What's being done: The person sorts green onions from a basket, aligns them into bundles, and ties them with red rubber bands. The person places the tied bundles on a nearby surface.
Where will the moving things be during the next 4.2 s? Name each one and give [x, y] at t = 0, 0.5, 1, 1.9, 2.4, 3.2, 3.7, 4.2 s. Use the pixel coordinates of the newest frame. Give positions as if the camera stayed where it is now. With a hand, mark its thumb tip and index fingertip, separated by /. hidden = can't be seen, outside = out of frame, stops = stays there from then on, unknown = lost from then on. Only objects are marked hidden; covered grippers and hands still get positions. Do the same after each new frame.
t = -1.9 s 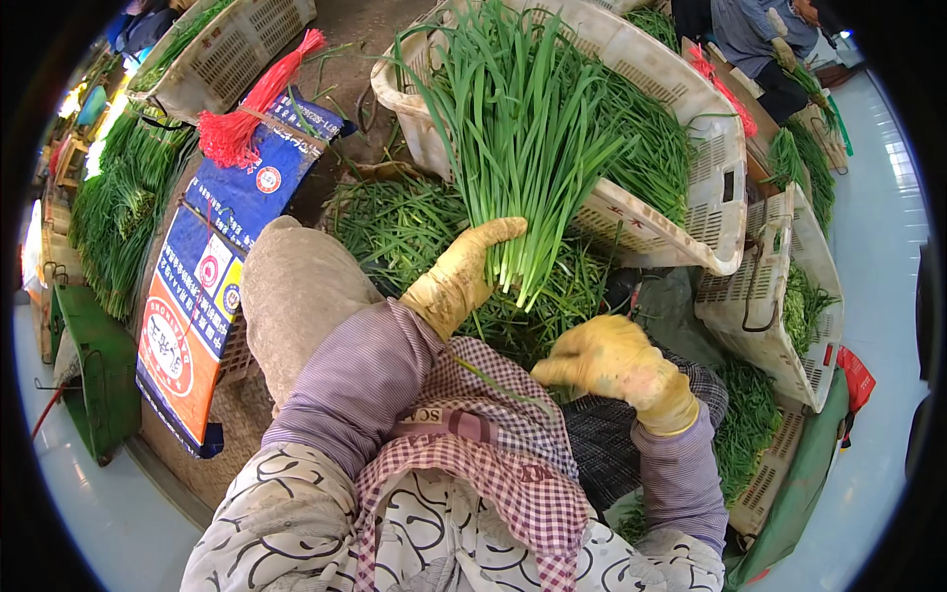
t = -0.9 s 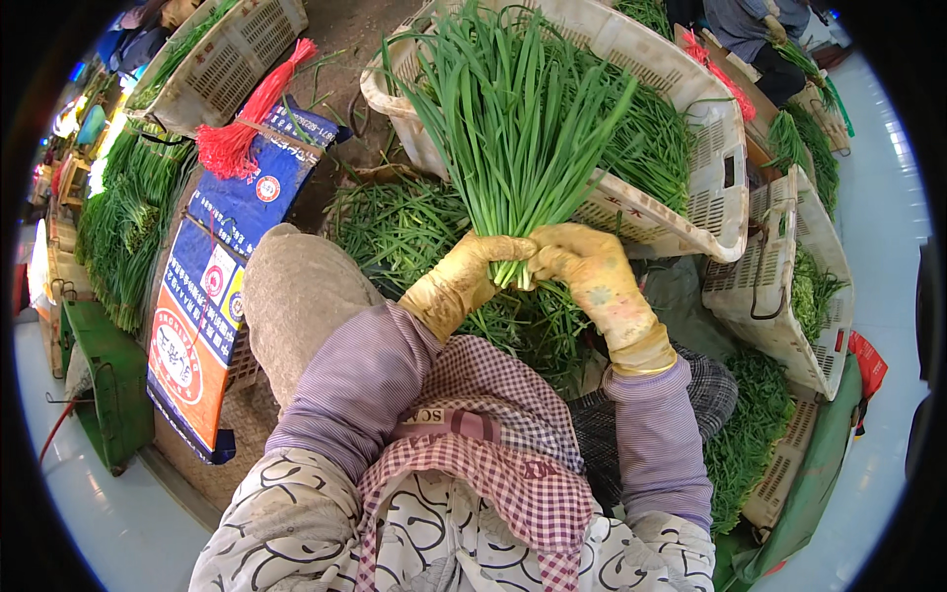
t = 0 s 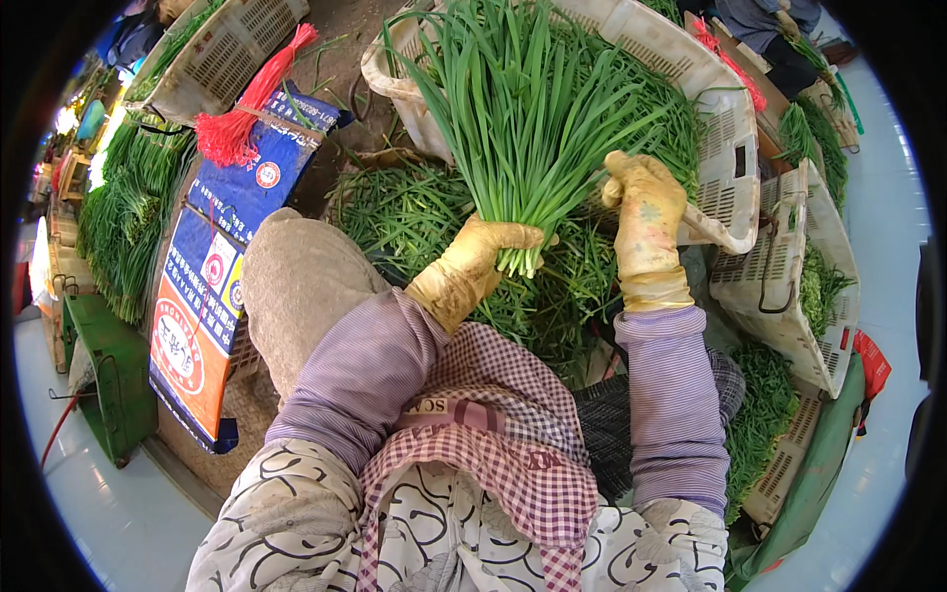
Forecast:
bunch of green onions: [518, 141] [524, 127] [513, 115] [514, 122] [516, 125] [514, 125] [504, 120] [511, 126]
left hand: [538, 235]/[544, 209] [544, 238]/[546, 207] [546, 243]/[539, 188] [545, 226]/[557, 207] [523, 214]/[553, 208] [530, 222]/[561, 210] [540, 221]/[563, 217] [541, 228]/[562, 225]
right hand: [612, 153]/[614, 163] [617, 260]/[622, 248] [495, 172]/[504, 171] [492, 187]/[524, 179] [518, 197]/[526, 172] [503, 182]/[533, 179] [486, 136]/[511, 135] [491, 131]/[509, 121]

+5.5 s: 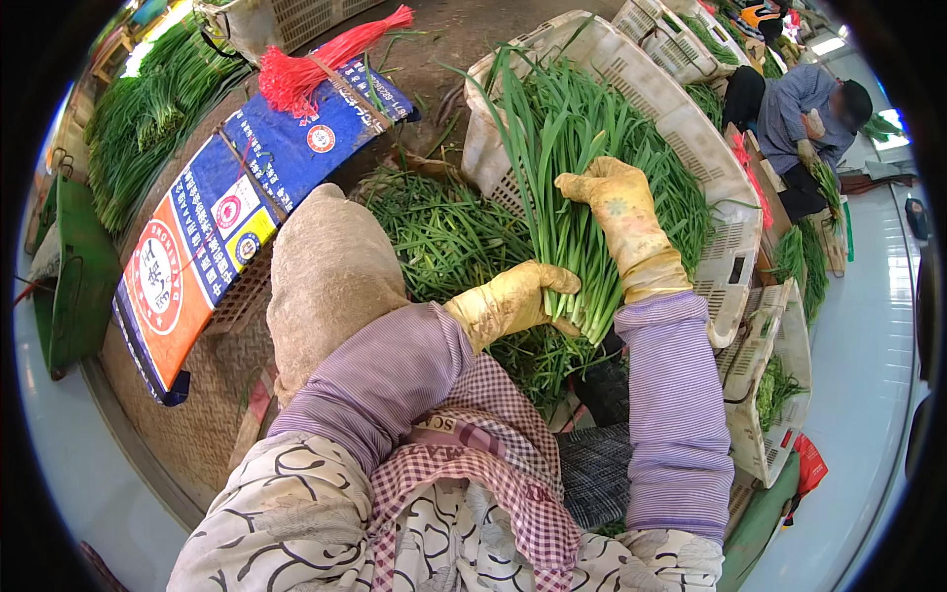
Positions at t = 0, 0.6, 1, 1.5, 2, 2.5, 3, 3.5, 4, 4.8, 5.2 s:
bunch of green onions: [577, 189] [572, 191] [570, 198] [571, 198] [581, 204] [588, 207] [587, 211] [592, 204] [583, 198] [574, 186] [568, 187]
left hand: [576, 283]/[592, 280] [581, 281]/[595, 283] [588, 269]/[601, 266] [569, 246]/[591, 261] [571, 242]/[582, 261] [558, 228]/[589, 244] [553, 223]/[583, 239] [554, 223]/[575, 235] [527, 217]/[570, 226] [567, 296]/[578, 264] [549, 292]/[559, 270]
right hand: [559, 185]/[576, 192] [579, 170]/[583, 182] [613, 188]/[597, 182] [617, 200]/[581, 187] [681, 335]/[684, 323] [525, 339]/[529, 336] [552, 394]/[566, 382] [570, 359]/[574, 350] [623, 249]/[592, 242] [582, 253]/[561, 244] [571, 253]/[552, 249]

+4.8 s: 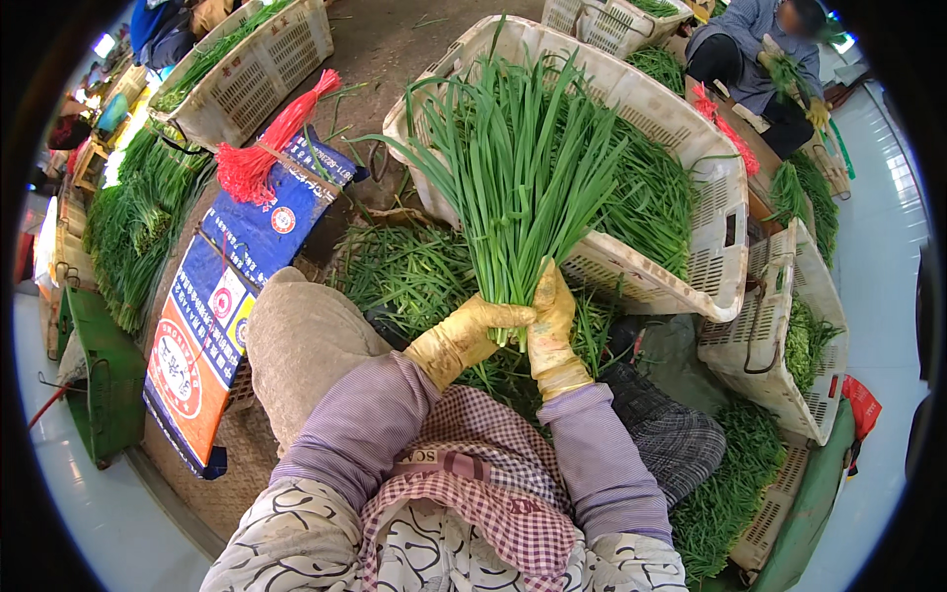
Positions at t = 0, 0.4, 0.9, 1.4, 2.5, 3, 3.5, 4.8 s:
bunch of green onions: [518, 200] [512, 202] [505, 215] [510, 217] [514, 227] [537, 217] [586, 230] [589, 258]
left hand: [531, 315]/[543, 277] [515, 314]/[526, 288] [512, 339]/[525, 316] [482, 340]/[506, 316] [486, 344]/[503, 307] [502, 339]/[510, 309] [469, 322]/[478, 268] [446, 319]/[490, 269]
right hand: [545, 264]/[530, 260] [529, 269]/[522, 267] [509, 295]/[516, 279] [580, 305]/[570, 288] [657, 180]/[656, 180] [624, 392]/[620, 377] [599, 364]/[596, 344] [638, 328]/[627, 324]

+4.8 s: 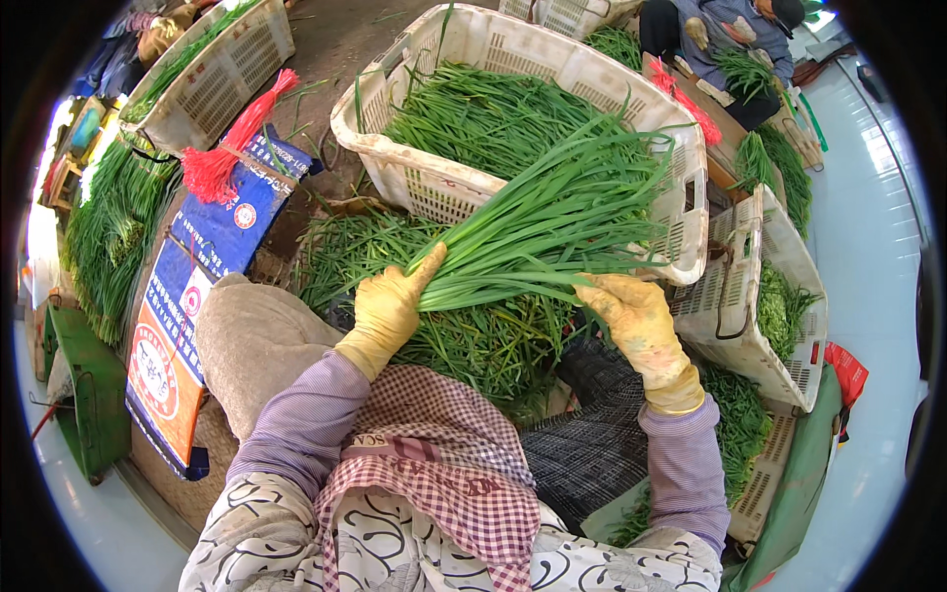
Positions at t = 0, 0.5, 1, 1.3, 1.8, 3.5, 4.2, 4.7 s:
bunch of green onions: [540, 229] [538, 235] [533, 234] [531, 232] [531, 233] [533, 230] [397, 265] [81, 244]
left hand: [402, 300]/[441, 247] [405, 297]/[443, 249] [407, 298]/[444, 252] [407, 296]/[445, 252] [409, 298]/[445, 252] [412, 296]/[448, 249] [409, 363]/[437, 353] [79, 229]/[81, 228]
right hand: [588, 292]/[577, 289] [676, 204]/[676, 195] [610, 216]/[623, 202] [605, 216]/[615, 201] [604, 206]/[614, 193] [598, 221]/[602, 225] [622, 314]/[624, 295] [604, 318]/[606, 298]

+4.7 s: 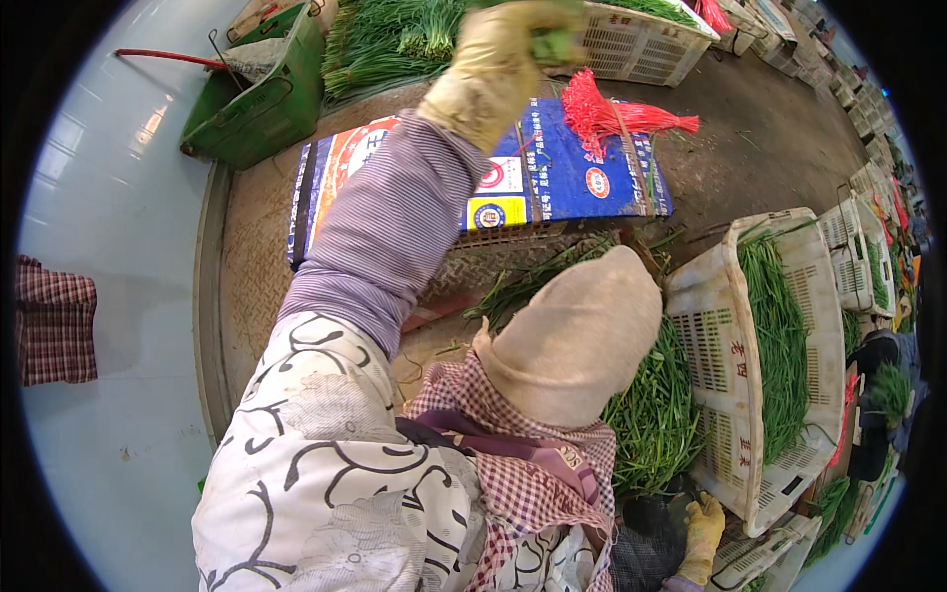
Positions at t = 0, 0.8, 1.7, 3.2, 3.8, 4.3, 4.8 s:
bunch of green onions: [540, 27] [421, 142] [445, 141] hidden hidden hidden hidden
bunch of green onions: hidden hidden hidden [741, 422] [739, 424] [754, 430] [722, 451]
left hand: [560, 18]/[557, 20] [440, 189]/[438, 189] [458, 187]/[420, 177] [716, 486]/[751, 466] [729, 470]/[751, 465] [764, 446]/[789, 442] [718, 480]/[743, 477]
right hand: [691, 504]/[701, 493] [671, 492]/[676, 481] [675, 476]/[682, 463] [730, 575]/[754, 540] [739, 572]/[756, 541] [746, 566]/[757, 537] [751, 561]/[758, 534]

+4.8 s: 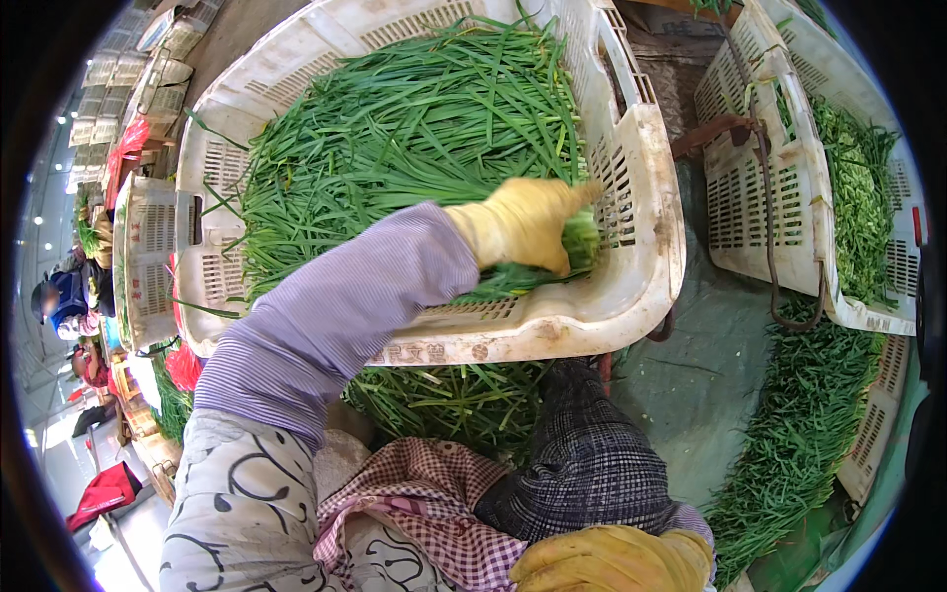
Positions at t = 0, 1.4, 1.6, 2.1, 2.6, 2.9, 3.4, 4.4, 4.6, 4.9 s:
bunch of green onions: [496, 259] [487, 229] [410, 175] [392, 183] [378, 192] [388, 185] [327, 72] [287, 399] [307, 396] [317, 404]
left hand: [557, 266]/[591, 181] [536, 222]/[568, 170] [420, 147]/[454, 77] [404, 141]/[426, 68] [332, 75]/[405, 44] [307, 66]/[356, 50] [212, 214]/[233, 194] [311, 424]/[308, 390] [280, 422]/[328, 397] [297, 437]/[354, 400]
right hand: [525, 574]/[503, 482] [525, 552]/[510, 462] [570, 500]/[541, 406] [379, 189]/[451, 52] [375, 149]/[394, 88] [445, 90]/[475, 50] unknown

